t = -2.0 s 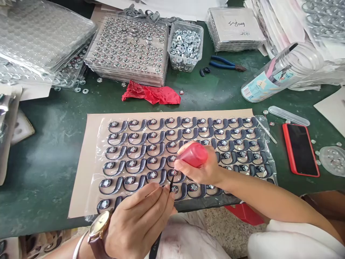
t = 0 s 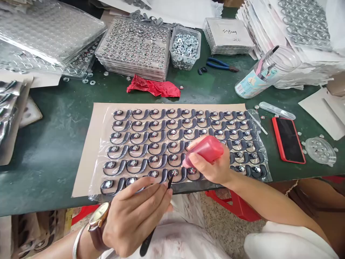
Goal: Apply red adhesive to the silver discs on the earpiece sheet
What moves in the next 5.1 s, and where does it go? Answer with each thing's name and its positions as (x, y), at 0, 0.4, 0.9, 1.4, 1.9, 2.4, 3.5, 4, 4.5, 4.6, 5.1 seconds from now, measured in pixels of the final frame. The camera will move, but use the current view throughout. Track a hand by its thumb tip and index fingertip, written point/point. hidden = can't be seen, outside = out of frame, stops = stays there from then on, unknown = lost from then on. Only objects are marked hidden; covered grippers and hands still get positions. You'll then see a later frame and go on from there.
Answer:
red adhesive squeeze bottle: (205, 151) (194, 160) (196, 157) (195, 154) (198, 155) (195, 160) (194, 159) (237, 141) (300, 137) (292, 132) (281, 122)
black tweezers: (164, 193) (171, 189) (171, 189) (171, 188) (169, 188) (152, 192) (170, 188) (169, 184) hidden hidden hidden
cardboard sheet of black earpieces: (173, 145) (173, 145) (173, 145) (173, 145) (173, 145) (173, 145) (173, 145) (173, 145) (174, 146) (174, 146) (168, 139)
left hand: (168, 202)/(172, 193) (169, 209)/(174, 201) (169, 210)/(174, 201) (170, 207)/(174, 199) (169, 204)/(174, 196) (161, 187)/(169, 188) (165, 207)/(172, 199) (160, 212)/(173, 203) (151, 140)/(166, 132) (152, 121)/(167, 115) (140, 121)/(146, 112)
right hand: (189, 158)/(189, 153) (178, 170)/(182, 165) (180, 164)/(183, 160) (179, 161)/(181, 158) (183, 159)/(184, 161) (180, 167)/(183, 167) (178, 170)/(180, 161) (231, 147)/(220, 137) (319, 126)/(288, 133) (307, 121)/(280, 128) (284, 111)/(270, 119)

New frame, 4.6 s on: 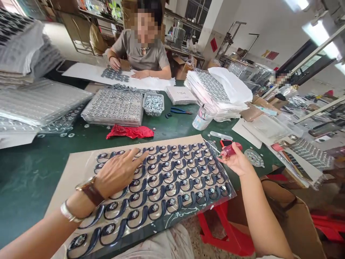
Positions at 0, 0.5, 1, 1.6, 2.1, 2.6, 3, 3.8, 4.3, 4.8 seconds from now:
red adhesive squeeze bottle: (230, 150) (222, 145) (198, 140) (142, 144) (135, 179) (134, 181) (136, 177) (138, 176) (133, 182) (146, 155)
black tweezers: hidden hidden hidden (90, 236) (109, 228) (118, 229) (117, 229) (108, 222) (103, 215) (102, 214)
cardboard sheet of black earpieces: (154, 181) (147, 177) (124, 181) (117, 182) stops
left hand: (132, 162)/(145, 155) (120, 164)/(126, 155) (69, 169)/(83, 157) outside/(95, 238) (107, 256)/(113, 237) outside/(121, 244) (118, 258)/(120, 241) (104, 242)/(111, 231) (95, 229)/(104, 223) (100, 228)/(109, 220)
right hand: (233, 143)/(225, 149) (220, 139)/(217, 144) (196, 134)/(193, 142) (137, 140)/(135, 151) (121, 189)/(125, 187) (120, 193)/(123, 187) (122, 187)/(125, 183) (124, 184)/(128, 190) (118, 194)/(123, 195) (138, 162)/(138, 162)

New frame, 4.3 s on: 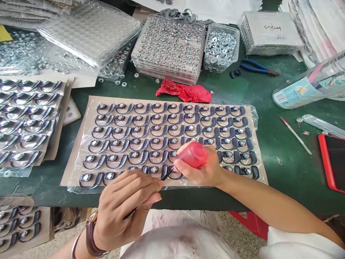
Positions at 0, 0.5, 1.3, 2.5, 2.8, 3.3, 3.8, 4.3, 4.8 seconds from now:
red adhesive squeeze bottle: (191, 156) (219, 130) (191, 138) (193, 133) (195, 133) (191, 137) (204, 112) (190, 121) (189, 120)
black tweezers: (161, 181) (161, 180) (169, 166) (168, 165) (168, 164) (161, 157) (162, 156) (167, 148) (168, 148)
left hand: (155, 192)/(163, 190) (161, 195)/(169, 190) (173, 187)/(174, 178) (172, 185)/(174, 176) (171, 184)/(174, 175) (158, 166)/(167, 164) (158, 167)/(167, 166) (169, 166)/(172, 156) (171, 167)/(173, 158)
right hand: (175, 164)/(179, 166) (208, 136)/(203, 135) (174, 145)/(178, 143) (177, 136)/(180, 140) (180, 136)/(182, 144) (176, 142)/(178, 145) (199, 119)/(195, 124) (175, 127)/(179, 125) (174, 125)/(179, 125)

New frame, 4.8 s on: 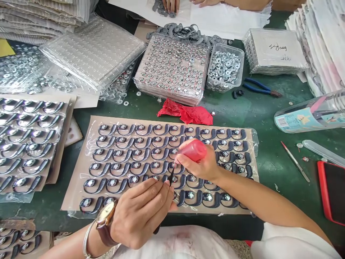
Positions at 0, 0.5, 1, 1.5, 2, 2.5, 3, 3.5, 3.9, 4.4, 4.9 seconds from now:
red adhesive squeeze bottle: (192, 152) (192, 149) (196, 150) (191, 155) (198, 135) (190, 137) (196, 135) (192, 136) (195, 134) (195, 135) (193, 138)
black tweezers: (170, 180) (170, 179) (169, 179) (164, 173) (168, 168) (170, 163) (171, 162) (171, 162) (170, 162) (170, 161) (166, 155)
left hand: (172, 202)/(175, 193) (171, 201)/(174, 192) (170, 198)/(174, 191) (159, 181)/(167, 180) (168, 188)/(173, 180) (172, 183)/(176, 175) (172, 182)/(176, 174) (171, 183)/(176, 174) (172, 181)/(175, 172) (170, 179)/(175, 172) (162, 164)/(170, 163)
right hand: (177, 157)/(182, 155) (177, 154)/(180, 154) (182, 153)/(183, 158) (175, 162)/(181, 161) (183, 141)/(187, 140) (176, 144)/(179, 140) (181, 139)/(183, 136) (177, 143)/(180, 138) (182, 137)/(183, 137) (181, 137)/(183, 144) (178, 141)/(181, 143)

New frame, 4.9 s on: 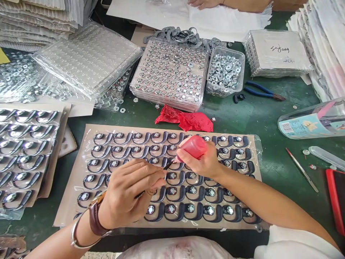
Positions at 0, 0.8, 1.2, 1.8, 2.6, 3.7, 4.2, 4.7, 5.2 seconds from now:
red adhesive squeeze bottle: (192, 149) (198, 132) (190, 132) (190, 132) (193, 129) (188, 133) (196, 116) (187, 121) (191, 116)
black tweezers: (164, 169) (165, 168) (169, 159) (170, 159) (169, 157) (161, 152) (165, 150) (170, 145) (171, 145)
left hand: (159, 179)/(168, 178) (163, 183)/(171, 176) (172, 182)/(174, 174) (174, 182)/(177, 174) (171, 180)/(175, 170) (156, 161)/(164, 159) (160, 165)/(169, 158) (172, 166)/(176, 158) (173, 167)/(177, 158)
right hand: (177, 153)/(179, 153) (183, 139)/(188, 143) (175, 139)/(177, 138) (175, 136)/(177, 135) (179, 131)/(180, 138) (172, 140)/(176, 138) (181, 119)/(185, 125) (173, 124)/(176, 127) (178, 117)/(179, 123)

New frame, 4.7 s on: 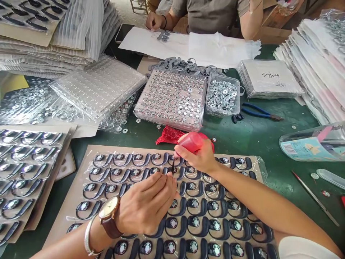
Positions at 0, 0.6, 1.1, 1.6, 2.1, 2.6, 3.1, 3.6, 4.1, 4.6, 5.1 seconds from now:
red adhesive squeeze bottle: (189, 144) (193, 140) (194, 140) (194, 141) (193, 143) (199, 138) (214, 142) (210, 143) (213, 140) stops
black tweezers: (172, 169) (173, 169) (173, 169) (169, 168) (167, 166) (166, 164) (190, 167) (192, 170) (192, 170) (191, 169) (191, 166)
left hand: (174, 194)/(179, 185) (175, 194)/(179, 185) (175, 193)/(179, 183) (167, 187)/(175, 178) (162, 178)/(172, 174) (159, 175)/(170, 172) (192, 190)/(196, 181) (197, 197)/(201, 189) (194, 195)/(199, 185) (191, 191)/(198, 182) (186, 181)/(195, 176)
right hand: (175, 148)/(178, 150) (180, 141)/(181, 146) unknown

